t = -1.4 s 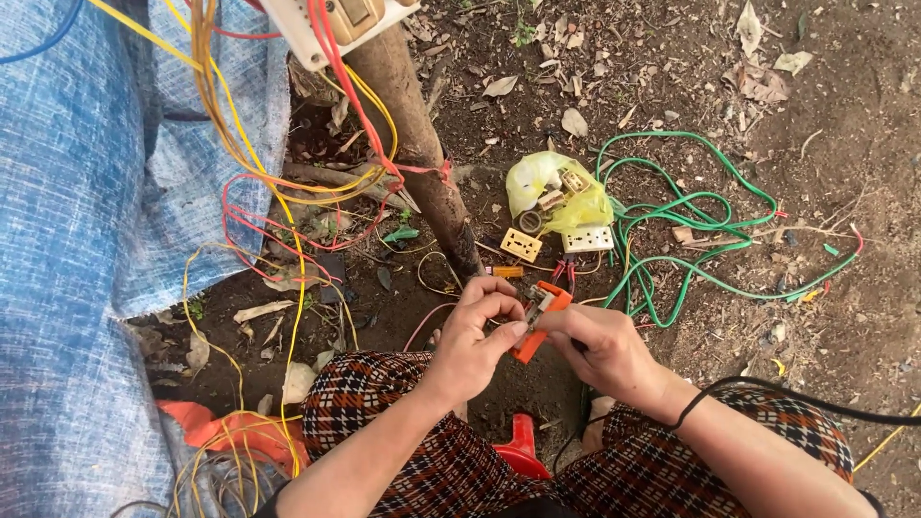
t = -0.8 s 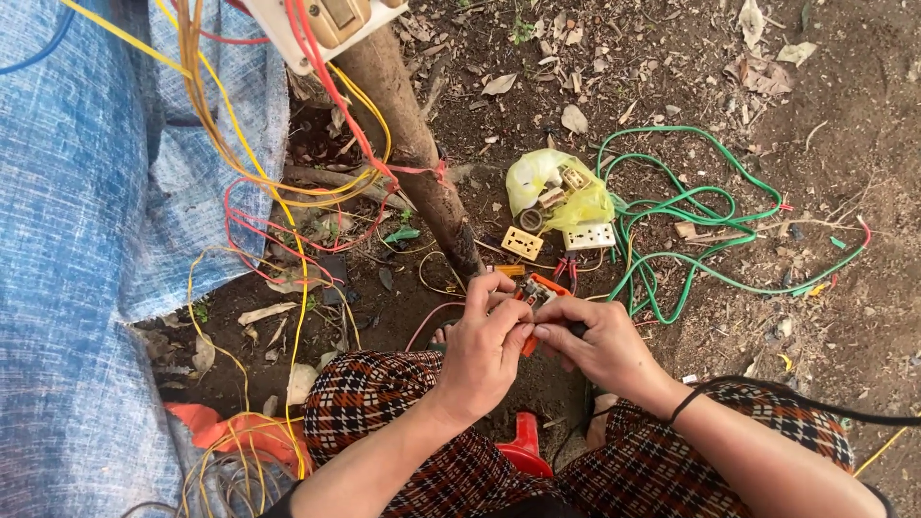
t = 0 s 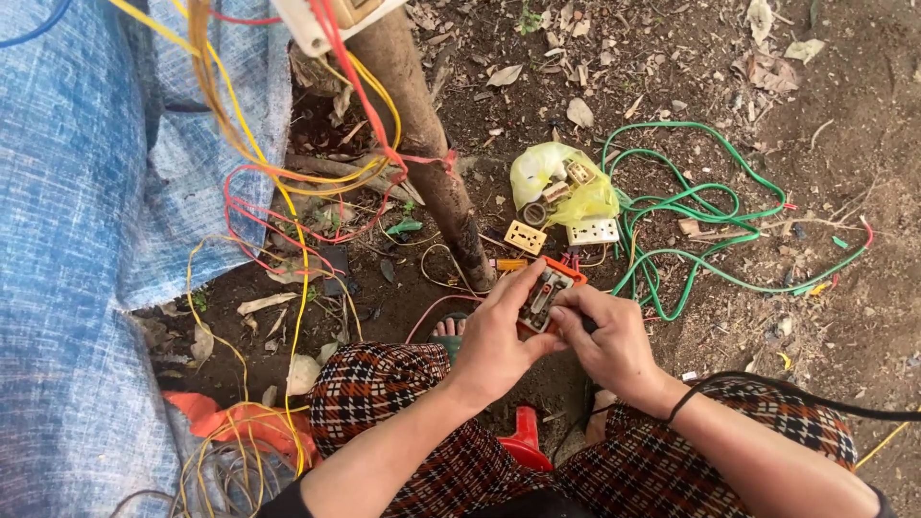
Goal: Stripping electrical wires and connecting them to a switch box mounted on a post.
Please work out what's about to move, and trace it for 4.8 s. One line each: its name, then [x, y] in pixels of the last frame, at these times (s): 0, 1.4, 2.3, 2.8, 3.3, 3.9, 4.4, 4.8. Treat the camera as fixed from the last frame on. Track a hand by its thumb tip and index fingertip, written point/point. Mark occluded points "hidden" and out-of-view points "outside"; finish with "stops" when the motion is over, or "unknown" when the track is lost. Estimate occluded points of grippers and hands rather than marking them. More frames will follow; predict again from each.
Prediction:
black-handled screwdriver: [587, 322] [605, 324] [586, 336] [576, 333] [575, 337] [585, 336] [587, 337] [593, 333]
left hand: [566, 347]/[543, 260] [555, 350]/[536, 269] [553, 334]/[529, 253] [554, 336]/[529, 257] [554, 336]/[535, 257] [547, 336]/[528, 256] [542, 342]/[527, 260] [542, 344]/[532, 262]
right hand: [551, 310]/[549, 310] [561, 328]/[552, 329] [557, 321]/[556, 323] [560, 321]/[558, 326] [564, 324]/[561, 329] [559, 319]/[549, 316] [551, 322]/[545, 319] [550, 322]/[549, 314]

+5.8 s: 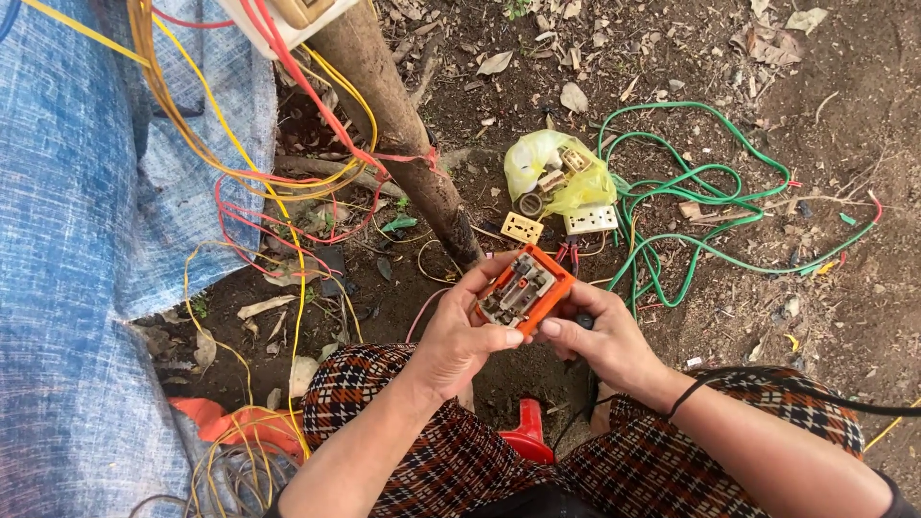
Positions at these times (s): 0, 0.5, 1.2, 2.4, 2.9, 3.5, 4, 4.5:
orange electrical socket box: [525, 294] [525, 299] [537, 306] [539, 330] [531, 308] [541, 293] [537, 291] [523, 298]
black-handled screwdriver: [583, 321] [585, 325] [580, 321] hidden [631, 347] hidden hidden [608, 334]
left hand: [522, 342]/[519, 259] [519, 345]/[524, 264] [528, 348]/[538, 273] [530, 348]/[537, 286] [536, 331]/[516, 275] [524, 321]/[532, 284] [534, 316]/[527, 282] [535, 331]/[509, 264]
right hand: [537, 323]/[536, 319] [536, 329]/[536, 323] [531, 320]/[532, 323] [530, 357]/[526, 353] [573, 343]/[574, 333] [555, 323]/[547, 325] [538, 325]/[538, 329] [556, 335]/[559, 305]

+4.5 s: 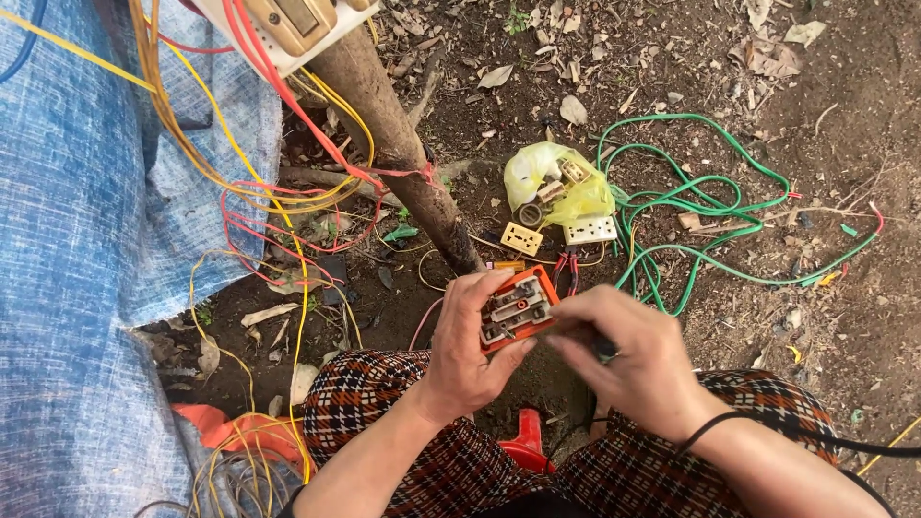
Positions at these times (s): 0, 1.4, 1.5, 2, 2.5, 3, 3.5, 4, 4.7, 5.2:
orange electrical socket box: [517, 308] [532, 302] [528, 305] [508, 293] [529, 304] [540, 315] [543, 319] [536, 331] [509, 313] [526, 316]
black-handled screwdriver: [600, 344] hidden hidden hidden hidden hidden hidden hidden [561, 341] [580, 344]
left hand: [529, 340]/[503, 274] [540, 323]/[519, 283] [536, 324]/[519, 264] [524, 325]/[490, 261] [542, 345]/[517, 269] [552, 355]/[530, 271] [537, 352]/[538, 288] [521, 362]/[512, 299] [496, 343]/[478, 284] [523, 354]/[499, 289]
right hand: [550, 344]/[552, 315] [540, 329]/[543, 323] [542, 321]/[543, 325] [551, 327]/[551, 320] [536, 331]/[527, 321] [539, 335]/[527, 332] [537, 341]/[525, 338] [530, 351]/[523, 344] [516, 344]/[511, 319] [541, 353]/[528, 336]

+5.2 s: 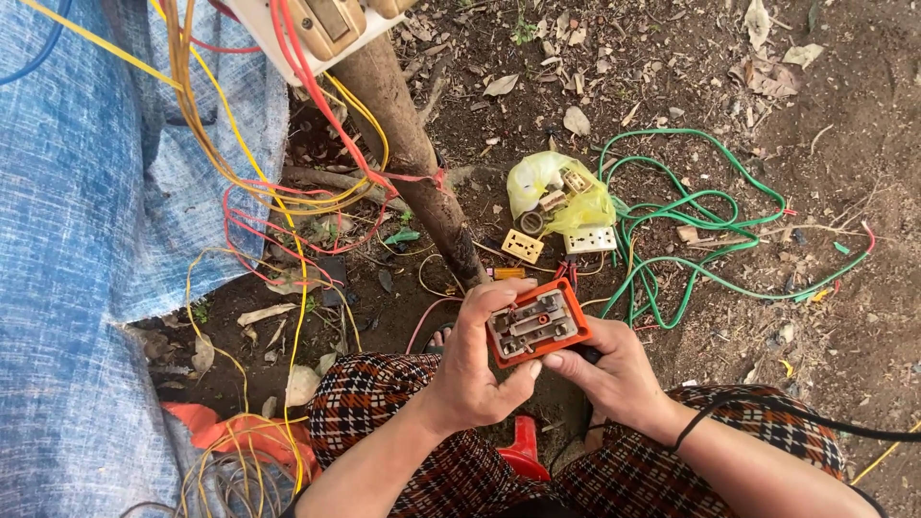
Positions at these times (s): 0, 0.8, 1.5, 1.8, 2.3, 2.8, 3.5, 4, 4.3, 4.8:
orange electrical socket box: [535, 324] [525, 304] [547, 315] [546, 318] [538, 324] [540, 327] [546, 337] [546, 343] [537, 339] [541, 332]
left hand: [532, 361]/[513, 296] [532, 345]/[512, 284] [550, 351]/[541, 288] [538, 351]/[541, 290] [520, 362]/[504, 296] [520, 369]/[504, 300] [525, 378]/[526, 315] [526, 376]/[522, 321] [519, 365]/[511, 317] [522, 359]/[519, 330]
right hand: [549, 360]/[534, 343] [532, 340]/[523, 333] [543, 329]/[533, 331] [536, 337]/[531, 337] [532, 345]/[524, 335] [537, 343]/[530, 342] [539, 358]/[526, 342] [540, 363]/[532, 360] [536, 366]/[520, 354] [535, 355]/[527, 345]

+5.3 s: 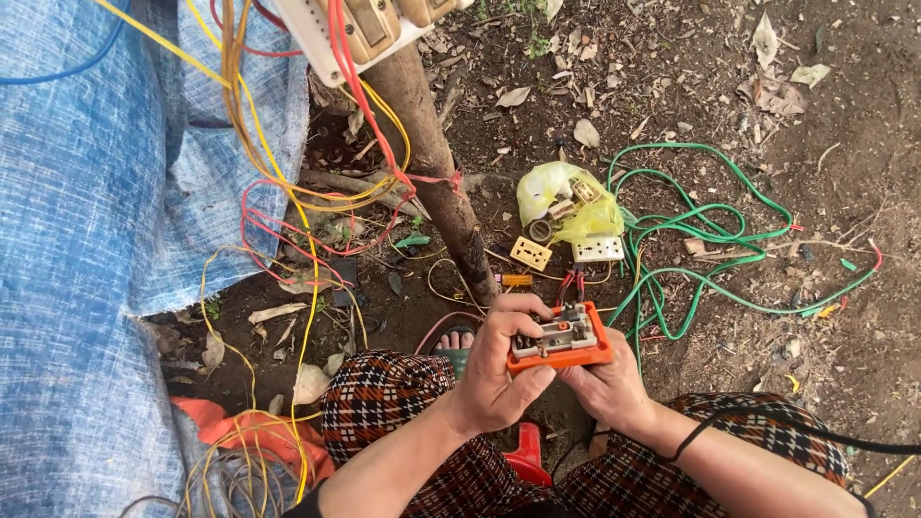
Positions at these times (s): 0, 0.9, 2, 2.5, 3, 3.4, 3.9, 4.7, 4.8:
orange electrical socket box: [557, 338] [563, 328] [567, 333] [505, 360] [527, 340] [597, 278] [599, 254] [577, 243] [581, 253]
black-handled screwdriver: hidden hidden hidden hidden hidden [613, 311] [617, 289] [651, 315] [652, 311]
left hand: [544, 367]/[537, 334] [545, 350]/[552, 312] [541, 366]/[523, 344] [489, 392]/[475, 380] [503, 370]/[500, 356] [577, 293]/[571, 291] [580, 271]/[568, 255] [564, 270]/[557, 257] [570, 272]/[565, 261]
right hand: [551, 361]/[539, 348] [554, 349]/[545, 334] [570, 337]/[544, 326] [501, 375]/[489, 365] [529, 358]/[518, 359] [576, 292]/[574, 306] [577, 262]/[574, 281] [604, 292]/[603, 282] [608, 287]/[609, 277]

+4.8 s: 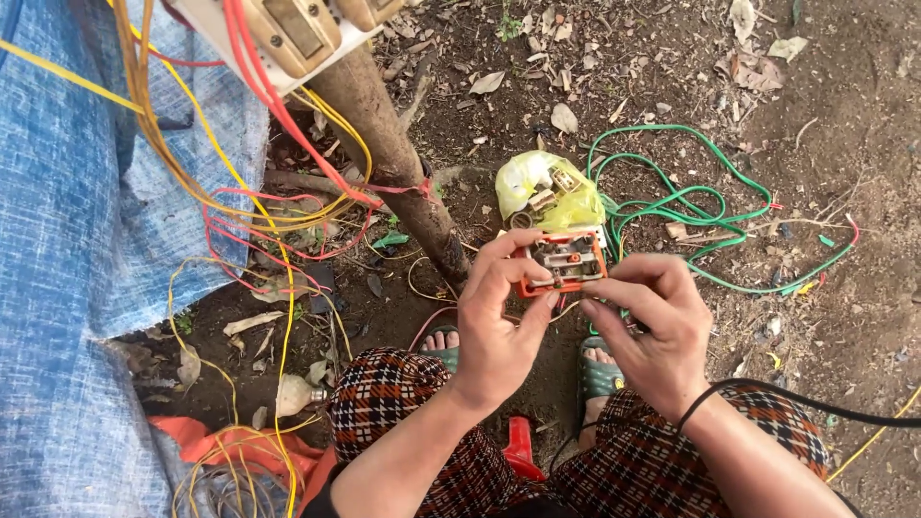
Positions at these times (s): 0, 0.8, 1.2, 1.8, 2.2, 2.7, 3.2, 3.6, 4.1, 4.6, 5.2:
orange electrical socket box: [560, 263] [577, 278] [574, 276] [572, 286] [573, 289] [579, 289] [577, 294] [578, 291] [559, 312] [573, 305] [565, 300]
left hand: [549, 286]/[543, 277] [582, 307]/[578, 305] [571, 302]/[559, 278] [569, 315]/[554, 278] [573, 320]/[548, 274] [582, 314]/[578, 285] [577, 310]/[585, 283] [571, 303]/[577, 286] [570, 319]/[568, 303] [571, 318]/[572, 303] [574, 340]/[553, 314]
right hand: [589, 297]/[590, 286] [592, 296]/[589, 297] [583, 297]/[578, 295] [576, 305]/[576, 302] [581, 308]/[580, 299] [586, 303]/[588, 306] [590, 305]/[590, 310] [591, 303]/[589, 306] [584, 313]/[582, 310] [603, 287]/[593, 298] [605, 322]/[594, 299]

